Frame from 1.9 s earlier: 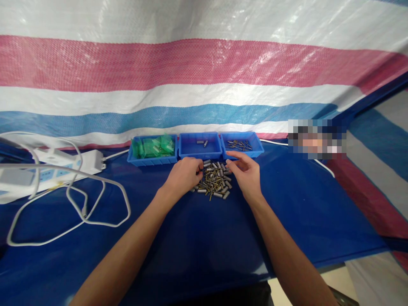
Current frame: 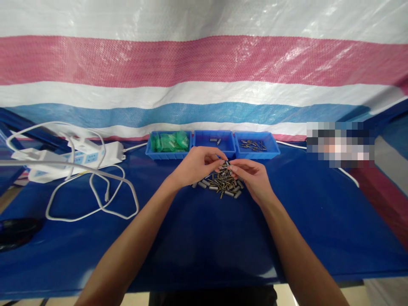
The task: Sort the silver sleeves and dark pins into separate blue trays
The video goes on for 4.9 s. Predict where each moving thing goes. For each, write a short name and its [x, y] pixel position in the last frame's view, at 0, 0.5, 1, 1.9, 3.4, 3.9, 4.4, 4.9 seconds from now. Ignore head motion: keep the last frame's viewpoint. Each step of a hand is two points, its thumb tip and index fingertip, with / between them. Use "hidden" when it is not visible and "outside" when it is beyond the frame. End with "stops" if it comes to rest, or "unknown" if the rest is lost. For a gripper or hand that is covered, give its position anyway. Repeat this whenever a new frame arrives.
dark metal pin: hidden hidden hidden [224, 163] [224, 170] [240, 157] [250, 149] hidden
left hand: [224, 164]/[228, 162] [217, 161]/[219, 164] [210, 166]/[215, 162] [219, 163]/[225, 168] [224, 173]/[226, 165] [201, 171]/[208, 166] [205, 172]/[210, 170] [203, 172]/[211, 169]
right hand: [231, 168]/[230, 163] [228, 168]/[228, 164] [241, 159]/[243, 150] [240, 165]/[239, 160] [224, 172]/[225, 169] [240, 158]/[241, 156] [252, 152]/[251, 151] [252, 152]/[251, 151]

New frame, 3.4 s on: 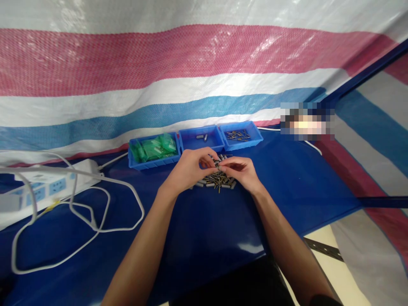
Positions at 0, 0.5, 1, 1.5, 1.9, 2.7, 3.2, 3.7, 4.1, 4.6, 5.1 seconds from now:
dark metal pin: [219, 167] [230, 152] [238, 141] hidden hidden hidden hidden hidden hidden hidden hidden
silver metal sleeve: hidden hidden hidden hidden hidden hidden [211, 159] [211, 157] [212, 161] [217, 157] [221, 144]
left hand: [219, 171]/[219, 162] [195, 173]/[200, 165] [199, 172]/[203, 169] [197, 172]/[204, 168] [186, 173]/[199, 167] [186, 172]/[200, 161] [210, 160]/[215, 158] [208, 160]/[211, 155] [211, 164]/[211, 153] [201, 166]/[204, 162] [193, 170]/[198, 169]
right hand: [219, 169]/[218, 166] [231, 152]/[231, 150] [240, 145]/[238, 143] [241, 145]/[239, 144] [238, 147]/[235, 146] [232, 151]/[229, 149] [226, 160]/[221, 157] [219, 165]/[217, 155] [218, 162]/[215, 155] [220, 159]/[219, 156] [223, 151]/[223, 144]

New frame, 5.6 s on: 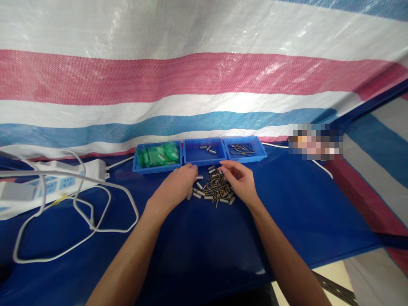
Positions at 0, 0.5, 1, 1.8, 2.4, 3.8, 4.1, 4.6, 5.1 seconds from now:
silver metal sleeve: hidden [211, 172] [212, 175] [214, 151] stops
silver metal sleeve: hidden hidden hidden hidden hidden [213, 176] [215, 177] [217, 171] [216, 159]
left hand: [196, 176]/[197, 179] [207, 173]/[208, 177] [209, 172]/[210, 179] [190, 191]/[199, 184] [192, 183]/[200, 178] [211, 179]/[213, 173] [216, 179]/[212, 177] [196, 183]/[200, 180] [189, 183]/[197, 181]
right hand: [222, 169]/[220, 163] [215, 179]/[213, 167] [213, 179]/[212, 174] [220, 172]/[217, 163] [219, 173]/[216, 167] [216, 180]/[213, 171] [216, 181]/[214, 174] [218, 176]/[216, 170] [223, 172]/[219, 165]

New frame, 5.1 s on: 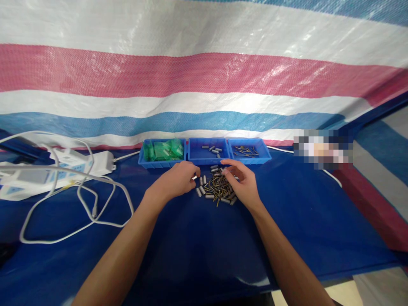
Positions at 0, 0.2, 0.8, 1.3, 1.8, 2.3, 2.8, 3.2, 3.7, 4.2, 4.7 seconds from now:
silver metal sleeve: [194, 177] [200, 174] [215, 168] [218, 172] [217, 160] [207, 151] stops
silver metal sleeve: hidden hidden hidden hidden hidden [197, 178] [210, 171] [216, 172] [217, 165] [212, 154] [212, 154]
silver metal sleeve: hidden hidden hidden hidden hidden hidden hidden hidden hidden [200, 176] [208, 170]
left hand: [191, 180]/[199, 179] [199, 177]/[207, 174] [218, 169]/[214, 170] [221, 172]/[216, 175] [205, 181]/[204, 177] [195, 180]/[201, 178] [215, 174]/[212, 172] [220, 170]/[213, 175] [208, 179]/[209, 175] [199, 180]/[204, 179] [206, 175]/[211, 170]
right hand: [225, 170]/[222, 163] [224, 170]/[221, 164] [219, 177]/[219, 166] [219, 176]/[218, 171] [219, 172]/[218, 162] [220, 173]/[218, 164] [220, 174]/[218, 165] [217, 177]/[217, 170] [220, 173]/[218, 165] [225, 169]/[223, 165] [222, 170]/[221, 166]

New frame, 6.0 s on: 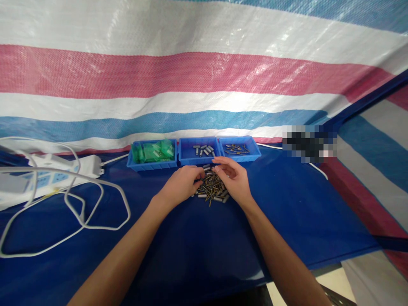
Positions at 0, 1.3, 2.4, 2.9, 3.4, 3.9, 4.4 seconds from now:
dark metal pin: hidden hidden [197, 178] [204, 168] [209, 173] hidden hidden
left hand: [200, 182]/[203, 181] [202, 171]/[201, 162] [192, 178]/[198, 178] [203, 170]/[203, 158] [206, 174]/[208, 163] [193, 179]/[199, 181] [193, 179]/[195, 179]
right hand: [215, 167]/[214, 160] [211, 174]/[211, 167] [225, 162]/[225, 156] [215, 170]/[215, 162] [212, 173]/[212, 168] [229, 160]/[234, 147] [225, 161]/[225, 155]

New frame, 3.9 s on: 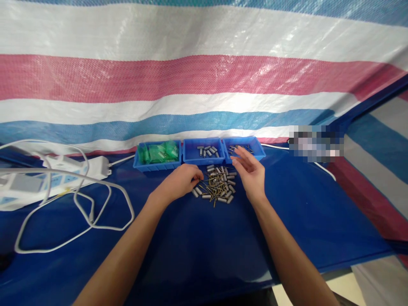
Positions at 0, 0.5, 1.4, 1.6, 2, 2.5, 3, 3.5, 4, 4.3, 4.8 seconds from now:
dark metal pin: hidden [202, 177] [212, 174] [221, 168] hidden hidden hidden hidden hidden hidden hidden
dark metal pin: hidden hidden hidden hidden hidden [205, 173] [207, 168] [214, 173] hidden hidden hidden
dark metal pin: hidden hidden hidden hidden hidden hidden hidden hidden hidden [206, 174] [212, 166]
left hand: [197, 179]/[204, 182] [197, 180]/[199, 180] [207, 177]/[208, 178] [207, 172]/[211, 172] [204, 178]/[207, 180] [200, 175]/[202, 177] [204, 170]/[206, 171] [211, 174]/[211, 172] [203, 179]/[205, 181] [202, 176]/[205, 179] [211, 167]/[209, 165]
right hand: [233, 160]/[238, 148] [229, 162]/[229, 155] [214, 177]/[213, 175] [222, 169]/[222, 166] [235, 158]/[236, 152] [230, 160]/[230, 157] [228, 162]/[227, 159] [217, 174]/[217, 171] [240, 157]/[241, 153] [238, 158]/[237, 155] [224, 165]/[223, 163]

